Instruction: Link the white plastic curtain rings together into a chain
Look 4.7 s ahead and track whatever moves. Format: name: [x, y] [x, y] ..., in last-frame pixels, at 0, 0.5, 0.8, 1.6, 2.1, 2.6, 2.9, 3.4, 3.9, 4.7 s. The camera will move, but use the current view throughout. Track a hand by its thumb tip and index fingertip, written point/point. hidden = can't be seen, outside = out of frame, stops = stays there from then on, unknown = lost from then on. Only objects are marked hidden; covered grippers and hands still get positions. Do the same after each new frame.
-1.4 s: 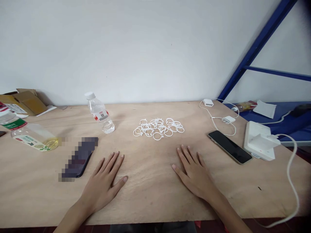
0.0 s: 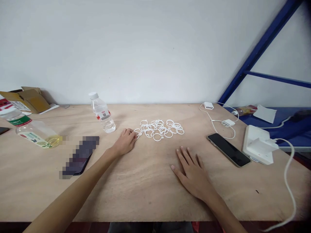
white plastic curtain ring: [138, 133] [146, 142] [154, 157] [147, 155] [148, 154] [148, 152] [147, 152] [146, 153] stops
white plastic curtain ring: [157, 137] [157, 137] [157, 137] [157, 137] [157, 137] [157, 137] [157, 137] [157, 137] [155, 143] [143, 146]
left hand: [137, 138]/[136, 139] [143, 146]/[145, 148] [154, 164]/[158, 165] [146, 157]/[151, 155] [147, 156]/[151, 156] [151, 156]/[151, 146] [151, 158]/[151, 149] [150, 157]/[151, 148] [151, 155]/[149, 142] [145, 147]/[146, 144]
right hand: [173, 166]/[177, 150] [175, 164]/[175, 154] [160, 156]/[155, 154] [152, 152]/[150, 154] [153, 152]/[150, 155] [154, 149]/[152, 152] [154, 151]/[149, 150] [160, 144]/[156, 141] [158, 147]/[155, 148] [150, 146]/[147, 145]

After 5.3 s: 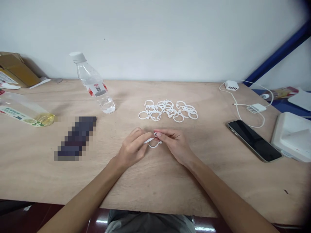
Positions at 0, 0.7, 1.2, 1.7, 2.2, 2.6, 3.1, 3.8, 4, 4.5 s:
white plastic curtain ring: [178, 118] [178, 118] [178, 118] [177, 119] [176, 119] [177, 119] [169, 123] [151, 135] stops
left hand: [149, 139]/[156, 137] [151, 136]/[156, 135] [151, 137]/[154, 140] [151, 138]/[154, 139] [152, 138]/[156, 138] [155, 143]/[159, 138] [156, 142]/[156, 127] [154, 142]/[151, 128] [151, 140]/[149, 129] [152, 137]/[153, 129]
right hand: [157, 133]/[154, 130] [159, 130]/[156, 136] [156, 132]/[158, 142] [177, 125]/[175, 120] [183, 121]/[181, 118] [185, 119]/[182, 116] [168, 126]/[165, 119] [160, 137]/[157, 136] [162, 129]/[159, 141] [159, 132]/[156, 134]

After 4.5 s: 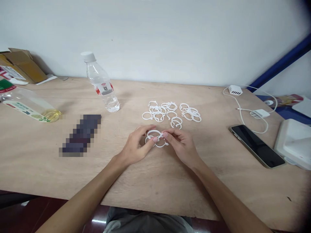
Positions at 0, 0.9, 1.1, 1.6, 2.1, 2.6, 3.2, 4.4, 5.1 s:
white plastic curtain ring: [176, 124] [177, 125] [176, 124] [177, 126] [180, 127] [183, 129] [165, 136] [161, 134] [159, 137]
left hand: [156, 138]/[157, 129] [157, 140]/[157, 130] [157, 146]/[161, 136] [159, 134]/[164, 128] [171, 124]/[176, 124] [174, 123]/[177, 124] [170, 146]/[169, 126] [159, 141]/[169, 133] [165, 139]/[166, 139]
right hand: [163, 132]/[160, 135] [180, 126]/[181, 123] [173, 131]/[176, 129] [181, 131]/[177, 132] [187, 133]/[178, 129] [190, 134]/[178, 133] [172, 135]/[173, 136] [165, 132]/[160, 137] [169, 131]/[164, 136]

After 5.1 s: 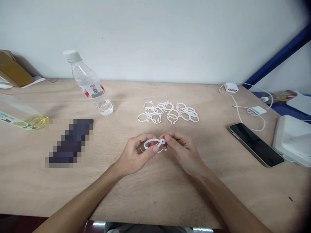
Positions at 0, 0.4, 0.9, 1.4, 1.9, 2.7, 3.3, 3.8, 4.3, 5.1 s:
white plastic curtain ring: [172, 118] [172, 118] [172, 118] [172, 118] [172, 117] [173, 116] [173, 122] [158, 132] [150, 137] [151, 142]
white plastic curtain ring: [173, 115] [173, 115] [173, 115] [173, 115] hidden hidden [167, 117] [168, 118] [168, 118] [173, 122]
left hand: [161, 145]/[162, 143] [157, 142]/[166, 146] [161, 145]/[168, 146] [155, 143]/[161, 142] [155, 153]/[160, 138] [153, 140]/[156, 131] [153, 140]/[155, 132] [151, 137]/[152, 125] [154, 140]/[158, 141] [154, 151]/[159, 137]
right hand: [165, 135]/[160, 140] [166, 138]/[161, 144] [167, 138]/[166, 147] [178, 127]/[175, 123] [174, 123]/[174, 125] [177, 119]/[177, 122] [178, 126]/[177, 128] [164, 134]/[164, 137] [160, 134]/[159, 142] [173, 127]/[170, 126]

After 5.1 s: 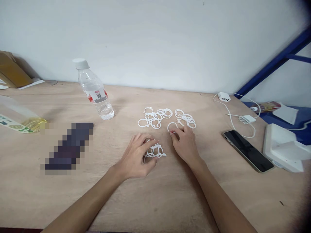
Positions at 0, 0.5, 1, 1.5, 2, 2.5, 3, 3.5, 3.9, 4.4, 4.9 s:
white plastic curtain ring: [173, 127] [150, 135] [152, 138] [152, 139] [150, 140] [147, 141] hidden hidden hidden hidden hidden
white plastic curtain ring: hidden [155, 124] [155, 124] [155, 124] [155, 124] [155, 124] [159, 130] [165, 126] [156, 133] [152, 143] [148, 140]
white plastic curtain ring: hidden hidden hidden hidden hidden hidden hidden [171, 122] [164, 126] stops
left hand: [155, 157]/[160, 143] [147, 134]/[149, 142] [149, 136]/[150, 136] [156, 143]/[156, 134] [156, 144]/[158, 138] [150, 146]/[151, 134] [155, 150]/[155, 140] [152, 142]/[153, 136] [152, 144]/[151, 124] [156, 150]/[158, 128] [153, 146]/[153, 134]
right hand: [172, 133]/[170, 132] [157, 143]/[151, 145] [158, 138]/[154, 137] [161, 135]/[157, 137] [160, 136]/[159, 144] [166, 132]/[162, 125] [161, 134]/[161, 134] [177, 122]/[175, 125] [164, 129]/[162, 136] [152, 142]/[156, 154] [158, 138]/[153, 135]

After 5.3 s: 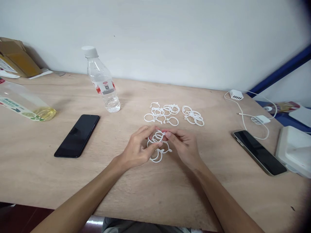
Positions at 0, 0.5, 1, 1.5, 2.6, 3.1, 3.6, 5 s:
white plastic curtain ring: [173, 121] [173, 121] [162, 127] [157, 131] [151, 135] [152, 140] hidden hidden
white plastic curtain ring: hidden hidden hidden [160, 119] [160, 119] [161, 118] hidden [156, 130]
left hand: [161, 142]/[162, 133] [158, 142]/[160, 130] [161, 138]/[158, 119] [159, 137]/[162, 131] [158, 137]/[157, 140] [155, 144]/[158, 139] [156, 145]/[160, 140] [160, 136]/[156, 120]
right hand: [167, 132]/[161, 132] [175, 128]/[172, 121] [165, 132]/[163, 134] [167, 131]/[162, 127] [166, 126]/[164, 125] [165, 120]/[166, 121] unknown

